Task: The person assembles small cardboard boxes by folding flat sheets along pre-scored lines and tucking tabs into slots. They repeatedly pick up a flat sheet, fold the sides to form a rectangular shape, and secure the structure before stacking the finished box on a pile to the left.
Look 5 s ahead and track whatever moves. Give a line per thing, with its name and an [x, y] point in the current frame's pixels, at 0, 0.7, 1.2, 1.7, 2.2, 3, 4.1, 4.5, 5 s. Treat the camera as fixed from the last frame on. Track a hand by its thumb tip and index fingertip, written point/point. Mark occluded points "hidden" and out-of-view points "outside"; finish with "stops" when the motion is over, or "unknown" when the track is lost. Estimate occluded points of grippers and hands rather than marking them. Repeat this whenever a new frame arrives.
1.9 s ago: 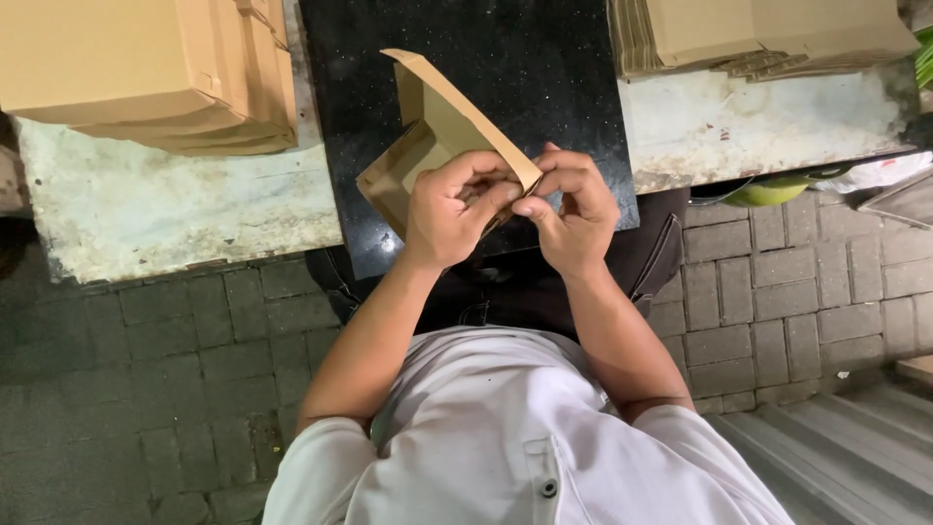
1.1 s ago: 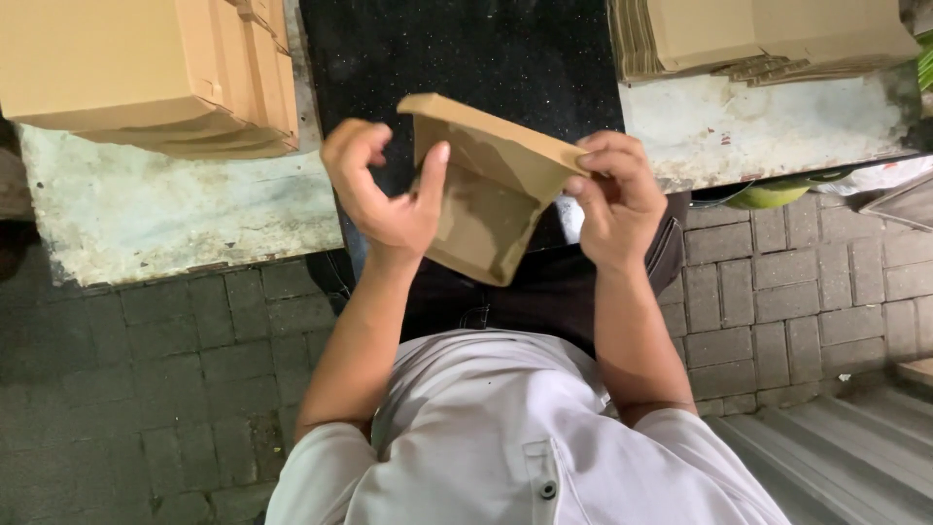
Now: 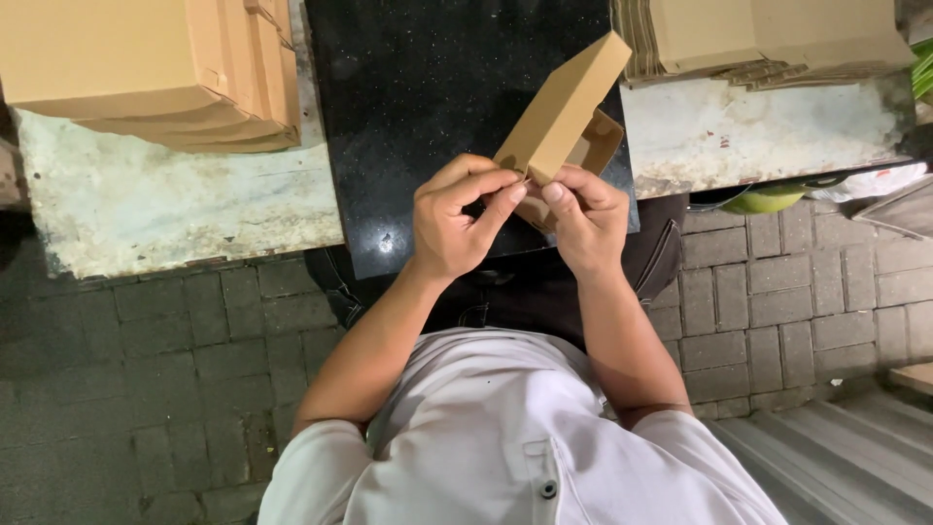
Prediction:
small brown cardboard box: [564, 128] [551, 108] [547, 103] [537, 98] [521, 100] [245, 218] [231, 197] stops
brown cardboard box blank: [773, 32] [773, 32] [773, 32] [773, 32] [773, 32] [773, 32] outside outside [605, 66]
left hand: [525, 183]/[520, 176] [525, 180]/[529, 173] [509, 165]/[516, 153] [518, 173]/[509, 138] [519, 184]/[502, 156] [209, 267]/[218, 244] [424, 223]/[436, 223] [439, 221]/[450, 220] [477, 162]/[476, 139]
right hand: [550, 182]/[543, 175] [534, 180]/[535, 171] [505, 212]/[510, 166] [509, 193]/[555, 127] [516, 213]/[554, 127] [520, 206]/[523, 170] [698, 68]/[695, 74] [739, 47]/[736, 48] [490, 191]/[488, 185]

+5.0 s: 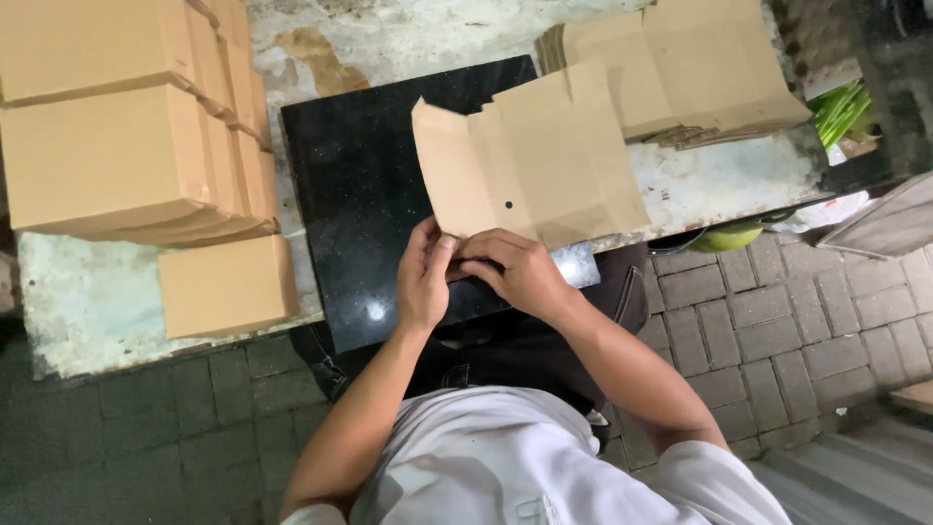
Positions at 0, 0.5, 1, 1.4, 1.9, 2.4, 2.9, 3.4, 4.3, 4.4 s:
brown cardboard box blank: [528, 160] [455, 168] [422, 193] [434, 156] [400, 158] [408, 154] [392, 169] [420, 184] [432, 186] [431, 188]
left hand: [446, 236]/[445, 215] [342, 185]/[313, 159] [524, 312]/[507, 273] [482, 266]/[474, 284] [467, 236]/[468, 236] [482, 235]/[482, 225] [455, 240]/[473, 209] [407, 252]/[399, 250] [439, 254]/[430, 231] [444, 254]/[434, 233]
right hand: [460, 261]/[457, 255] [581, 150]/[601, 118] [537, 199]/[534, 196] [513, 225]/[516, 223] [486, 231]/[496, 223] [491, 234]/[502, 227] [492, 228]/[506, 227] [524, 213]/[533, 192] [457, 251]/[462, 257] [462, 253]/[465, 257]

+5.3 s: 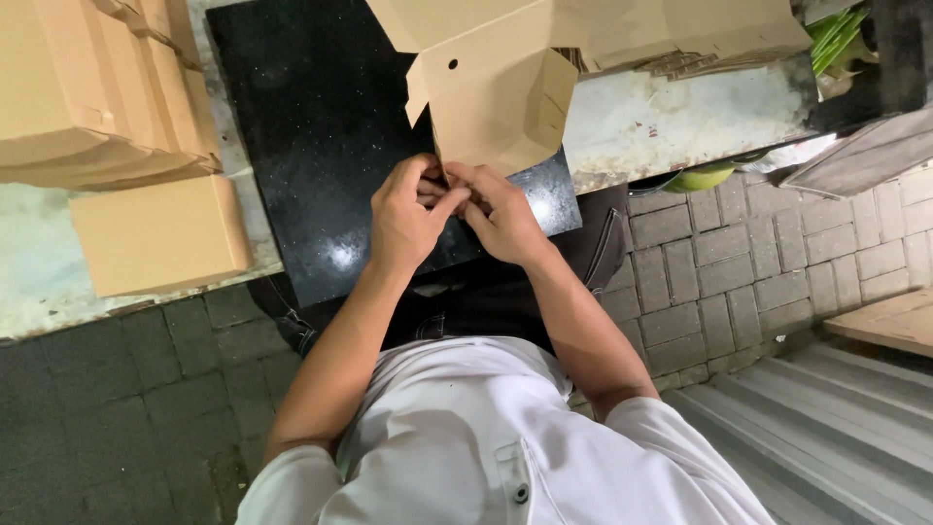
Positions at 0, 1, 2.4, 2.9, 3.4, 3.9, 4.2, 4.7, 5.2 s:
brown cardboard box blank: [493, 80] [412, 123] [420, 132] [442, 116] [485, 100] [536, 145] [556, 174] [556, 169] [508, 177]
left hand: [461, 183]/[437, 161] [471, 148]/[451, 119] [496, 167]/[500, 166] [486, 175]/[509, 165] [453, 153]/[368, 97] [503, 182]/[500, 184] [502, 176]/[499, 177] [513, 183]/[518, 177] [426, 164]/[438, 141]
right hand: [462, 199]/[451, 166] [465, 219]/[486, 135] [500, 151]/[497, 170] [502, 166]/[500, 140] [546, 145]/[563, 142] [551, 157]/[551, 153] [522, 157]/[523, 165] [537, 170]/[565, 145] [542, 176]/[602, 117]

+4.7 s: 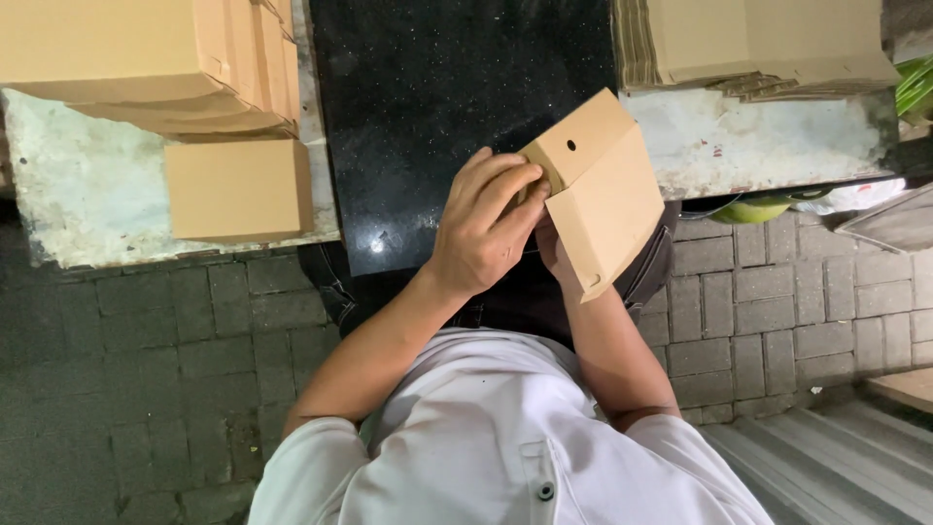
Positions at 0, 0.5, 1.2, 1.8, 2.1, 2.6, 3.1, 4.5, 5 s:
brown cardboard box blank: [590, 187] [541, 189] [535, 162] [459, 155] [458, 150] [457, 152] [449, 159] [549, 191] [563, 192]
left hand: [545, 195]/[551, 189] [462, 166]/[477, 145] [503, 144]/[454, 91] [543, 174]/[545, 174] [538, 173]/[536, 177] [533, 179]/[532, 180] [539, 194]/[538, 186] [495, 206]/[499, 198] [515, 198]/[523, 195]
right hand: [571, 185]/[602, 164] [575, 192]/[643, 141] [581, 175]/[618, 153] [559, 187]/[561, 185] [553, 186]/[555, 184] [553, 191]/[552, 188] [550, 189]/[548, 191] [527, 197]/[535, 195] [518, 200]/[534, 184]

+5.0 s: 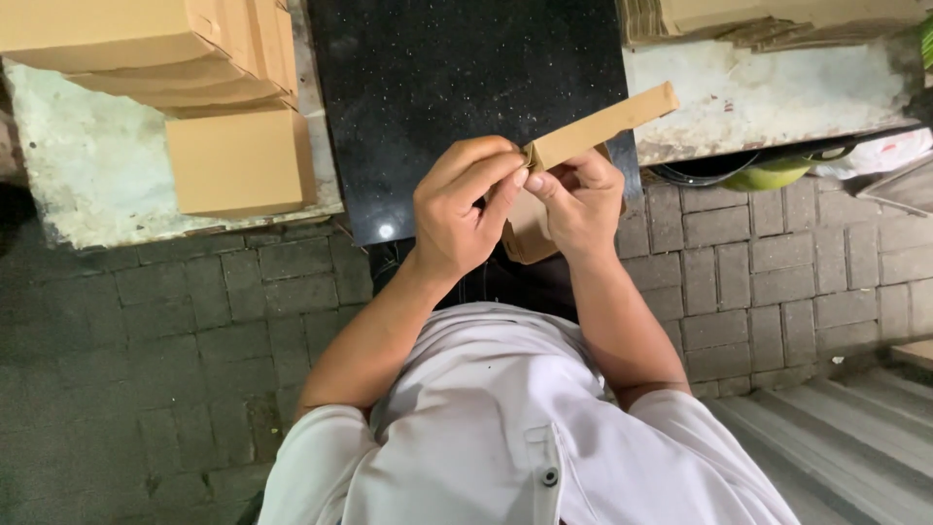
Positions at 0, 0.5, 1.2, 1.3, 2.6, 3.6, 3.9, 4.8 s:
brown cardboard box blank: [571, 160] [549, 138] [467, 104] [460, 99] [448, 95] [235, 181] [289, 186] [289, 186]
brown cardboard box blank: [780, 15] [780, 15] [780, 15] [780, 15] [780, 15] [780, 15] [780, 15] outside
left hand: [522, 166]/[529, 163] [505, 167]/[505, 171] [400, 134]/[379, 111] [383, 137]/[360, 114] [475, 179]/[481, 172] [223, 255]/[232, 224] [357, 262]/[367, 273] [493, 202]/[501, 208]
right hand: [525, 174]/[541, 157] [506, 193]/[501, 163] [522, 139]/[505, 104] [566, 79]/[570, 62] [477, 190]/[495, 160] [661, 118]/[688, 92] [651, 100]/[737, 47] [759, 58]/[781, 67]

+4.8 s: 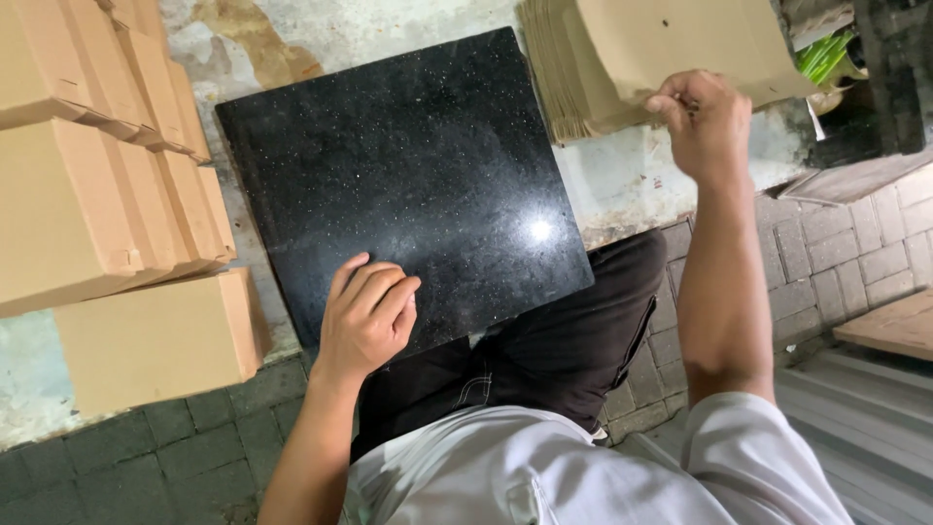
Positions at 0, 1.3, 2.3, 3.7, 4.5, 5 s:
brown cardboard box blank: [688, 47] [706, 36] [495, 160] [355, 152] [333, 164] [439, 193]
left hand: [405, 284]/[415, 287] [419, 283]/[429, 284] [465, 248]/[398, 192] [418, 222]/[421, 217] [440, 224]/[430, 203] [391, 246]/[369, 217]
right hand: [643, 99]/[665, 103] [683, 84]/[684, 80] [445, 259]/[446, 238] [449, 226]/[460, 217] [455, 226]/[453, 221] [527, 199]/[539, 202]

